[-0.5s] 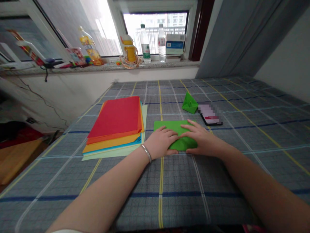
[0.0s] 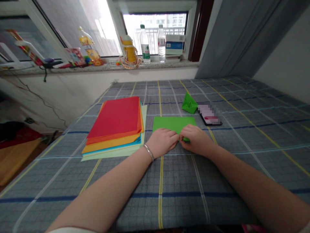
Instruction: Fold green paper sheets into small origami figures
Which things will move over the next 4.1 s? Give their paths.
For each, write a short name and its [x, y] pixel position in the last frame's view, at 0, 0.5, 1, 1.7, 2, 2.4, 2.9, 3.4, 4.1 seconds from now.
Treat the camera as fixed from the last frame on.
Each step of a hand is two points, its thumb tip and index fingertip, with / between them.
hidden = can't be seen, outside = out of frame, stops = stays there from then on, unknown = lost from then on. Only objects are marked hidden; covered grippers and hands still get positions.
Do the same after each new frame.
green paper sheet: [174, 128] [172, 125] [167, 122] [170, 125] [168, 123] [172, 127] stops
left hand: [178, 142]/[176, 140] [172, 136]/[170, 136] [165, 130]/[163, 132] [167, 134]/[169, 134] [172, 137]/[172, 138] [167, 135]/[167, 136] [160, 133]/[161, 133] [147, 130]/[148, 130] [161, 130]/[162, 129]
right hand: [182, 140]/[182, 141] [188, 137]/[187, 139] [194, 134]/[193, 135] [182, 136]/[183, 138] [177, 138]/[179, 141] [182, 141]/[183, 143] [185, 143]/[187, 144] [187, 144]/[188, 144] [187, 140]/[188, 141]

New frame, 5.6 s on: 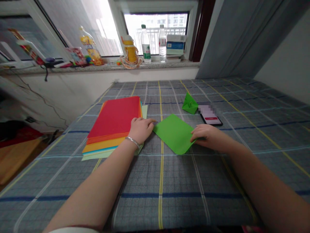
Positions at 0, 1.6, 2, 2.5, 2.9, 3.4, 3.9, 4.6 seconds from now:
green paper sheet: [175, 133] [187, 130] [184, 133] [184, 134] [183, 132] [181, 131] [181, 133] [181, 140]
left hand: [153, 124]/[156, 123] [173, 136]/[178, 137] [174, 128]/[178, 127] [173, 127]/[179, 127] [166, 122]/[171, 127] [162, 120]/[168, 119] [165, 122]/[166, 120] [164, 131]/[165, 132]
right hand: [194, 142]/[191, 144] [195, 126]/[197, 128] [189, 129]/[193, 129] [188, 128]/[192, 127] [192, 125]/[193, 123] [193, 123]/[193, 121] [192, 124]/[191, 121] [187, 130]/[187, 129]

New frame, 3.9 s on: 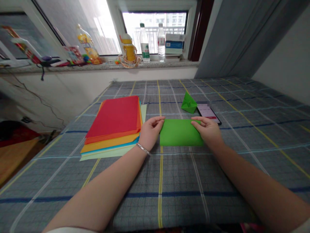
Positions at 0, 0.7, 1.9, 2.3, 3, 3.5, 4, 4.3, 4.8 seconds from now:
green paper sheet: [181, 132] [180, 139] stops
left hand: [164, 121]/[165, 119] [163, 130]/[164, 131] [171, 137]/[178, 134] [173, 136]/[176, 135] [180, 143]/[179, 134] [181, 152]/[179, 133] [170, 155]/[174, 134] [162, 156]/[167, 133] [175, 154]/[170, 132]
right hand: [191, 123]/[190, 120] [186, 129]/[186, 128] [186, 131]/[179, 132] [179, 137]/[177, 132] [180, 149]/[177, 132] [182, 153]/[177, 129] [194, 152]/[187, 129] [196, 152]/[188, 129] [193, 152]/[185, 139]

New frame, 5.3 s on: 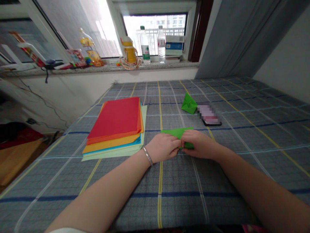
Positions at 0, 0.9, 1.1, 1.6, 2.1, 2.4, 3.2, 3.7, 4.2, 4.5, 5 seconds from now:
green paper sheet: [178, 137] [173, 131] [173, 130] [176, 131] [177, 136] [176, 134] [175, 133] [176, 132] [177, 127] [176, 116] [180, 125]
left hand: [177, 149]/[177, 148] [170, 134]/[168, 135] [167, 131]/[166, 134] [170, 132]/[171, 133] [171, 135]/[173, 137] [167, 133]/[168, 134] [161, 131]/[160, 132] [154, 132]/[154, 133] [159, 118]/[162, 126] [163, 125]/[159, 126] [165, 137]/[169, 134]
right hand: [184, 149]/[184, 149] [191, 139]/[193, 139] [193, 136]/[195, 137] [186, 136]/[179, 132] [184, 140]/[175, 137] [188, 138]/[180, 135] [192, 134]/[185, 131] [196, 131]/[189, 129] [197, 128]/[190, 124] [193, 129]/[187, 124] [191, 127]/[191, 114]

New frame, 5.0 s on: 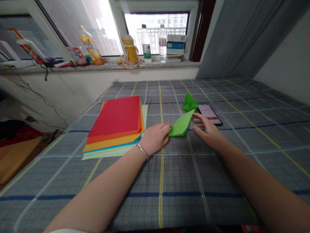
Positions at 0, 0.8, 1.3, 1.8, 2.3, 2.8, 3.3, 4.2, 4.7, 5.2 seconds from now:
green paper sheet: [182, 124] [183, 131] [182, 133] [178, 130] [176, 127] [178, 130] stops
left hand: [166, 137]/[170, 134] [171, 140]/[172, 138] [172, 136]/[172, 132] [167, 130]/[166, 129] [166, 126]/[166, 125] [169, 132]/[168, 123] [170, 140]/[172, 131] [171, 145]/[174, 134] [167, 133]/[170, 122] [173, 141]/[176, 130]
right hand: [193, 127]/[193, 114] [195, 125]/[194, 116] [197, 128]/[195, 125] [188, 147]/[183, 136] [191, 146]/[180, 135] [188, 150]/[182, 146] [185, 136]/[190, 140] [183, 134]/[186, 135] [183, 134]/[186, 135] [184, 135]/[185, 130]

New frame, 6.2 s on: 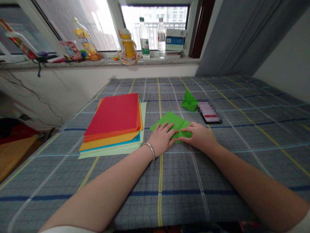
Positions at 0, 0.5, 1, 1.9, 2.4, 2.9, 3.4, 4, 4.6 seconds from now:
left hand: [177, 139]/[178, 132] [171, 144]/[175, 130] [176, 139]/[179, 131] [176, 142]/[180, 133] [176, 143]/[181, 133] [174, 143]/[180, 133] [167, 138]/[178, 134] [176, 141]/[176, 138] [175, 136]/[174, 138]
right hand: [179, 138]/[182, 131] [181, 140]/[182, 131] [181, 140]/[183, 131] [181, 140]/[183, 130] [191, 140]/[194, 126] [200, 139]/[206, 129] [192, 141]/[185, 139] [181, 139]/[180, 139] [184, 138]/[182, 139]

